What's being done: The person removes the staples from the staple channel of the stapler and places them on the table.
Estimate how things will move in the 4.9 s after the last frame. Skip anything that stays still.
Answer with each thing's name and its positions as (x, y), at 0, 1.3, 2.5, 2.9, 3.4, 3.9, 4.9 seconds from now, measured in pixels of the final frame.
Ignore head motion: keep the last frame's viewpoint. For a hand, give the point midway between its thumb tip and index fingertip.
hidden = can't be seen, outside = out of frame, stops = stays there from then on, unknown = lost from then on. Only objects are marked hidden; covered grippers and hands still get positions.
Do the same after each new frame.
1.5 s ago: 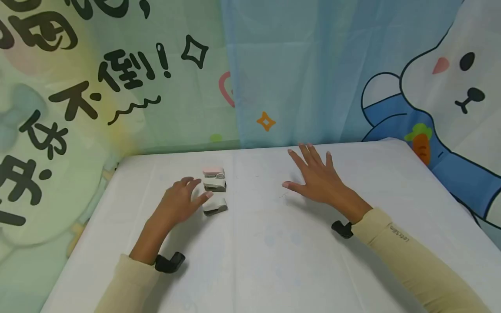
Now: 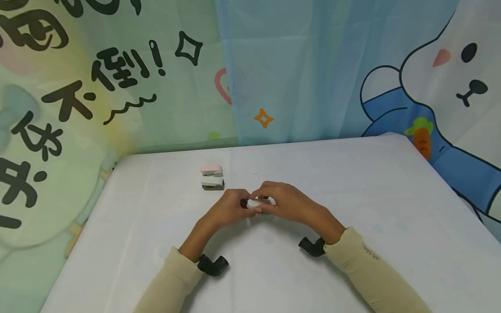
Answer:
white mini stapler: (259, 203) (260, 211) (265, 211) (259, 214) (255, 217) (254, 217) (266, 210)
right hand: (264, 203) (271, 204) (281, 200) (268, 210) (267, 213) (265, 212) (284, 166)

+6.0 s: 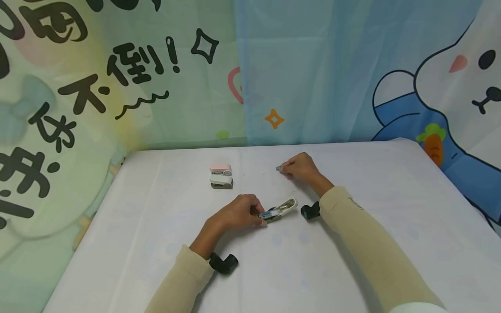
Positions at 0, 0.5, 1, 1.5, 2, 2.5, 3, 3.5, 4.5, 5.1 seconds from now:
white mini stapler: (276, 211) (277, 211) (280, 209) (278, 208) (281, 207) (277, 189) (291, 178) (308, 174) (335, 171) (329, 171)
left hand: (274, 217) (274, 217) (274, 217) (273, 217) (274, 217) (272, 199) (282, 187) (300, 185) (326, 181) (309, 168)
right hand: (291, 169) (303, 167) (291, 178) (296, 201) (300, 203) (296, 184) (306, 174) (324, 169) (350, 164) (309, 152)

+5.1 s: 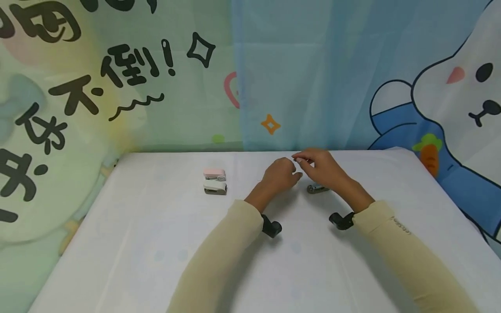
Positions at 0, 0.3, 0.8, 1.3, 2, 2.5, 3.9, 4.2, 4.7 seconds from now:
white mini stapler: (215, 188) (215, 188) (215, 188) (212, 186) (219, 190) (226, 194) (254, 206) (254, 208) (259, 208)
left hand: (305, 175) (279, 165) (237, 170) (226, 184) (232, 194) (237, 196) (258, 211) stops
right hand: (305, 159) (280, 161) (244, 173) (225, 181) (232, 193) (237, 194) (263, 203) (267, 205) (281, 206)

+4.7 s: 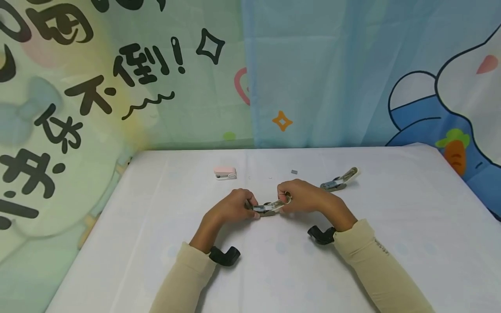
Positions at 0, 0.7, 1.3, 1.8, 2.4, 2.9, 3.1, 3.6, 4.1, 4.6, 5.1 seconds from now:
small metal staple strip: hidden hidden hidden hidden hidden hidden (263, 201) (266, 190) (279, 180) (283, 184) (284, 186)
right hand: (292, 205) (289, 204) (272, 203) (276, 207) (275, 206) (276, 203) (278, 200) (280, 190) (292, 181) (295, 184) (296, 183)

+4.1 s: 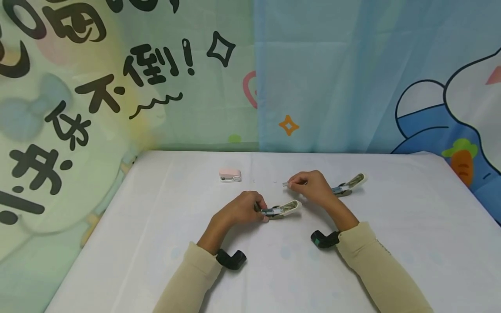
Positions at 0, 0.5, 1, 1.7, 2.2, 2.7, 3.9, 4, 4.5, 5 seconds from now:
white mini stapler: (279, 210) (279, 210) (279, 211) (277, 211) (277, 213) (292, 212) (328, 214) stops
left hand: (276, 214) (276, 214) (276, 214) (276, 213) (276, 213) (291, 213) (324, 213) (324, 212) (311, 198) (278, 171)
right hand: (298, 185) (301, 189) (302, 187) (288, 190) (297, 206) (312, 202) (349, 203) (347, 200) (319, 182) (289, 176)

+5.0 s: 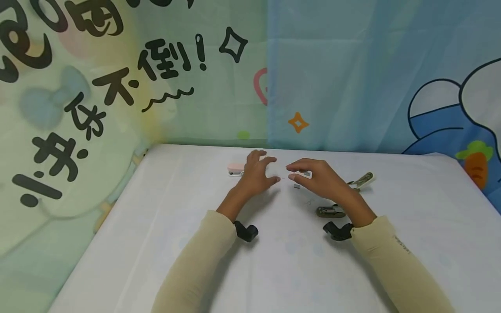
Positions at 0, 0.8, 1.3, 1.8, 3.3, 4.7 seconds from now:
pink mini stapler: (236, 170) (239, 170) (239, 173) (242, 178) (272, 200) (280, 203)
left hand: (286, 168) (242, 164) (247, 176) (249, 181) (276, 202) (278, 204)
right hand: (297, 173) (256, 161) (251, 169) (253, 178) (279, 198) (303, 195)

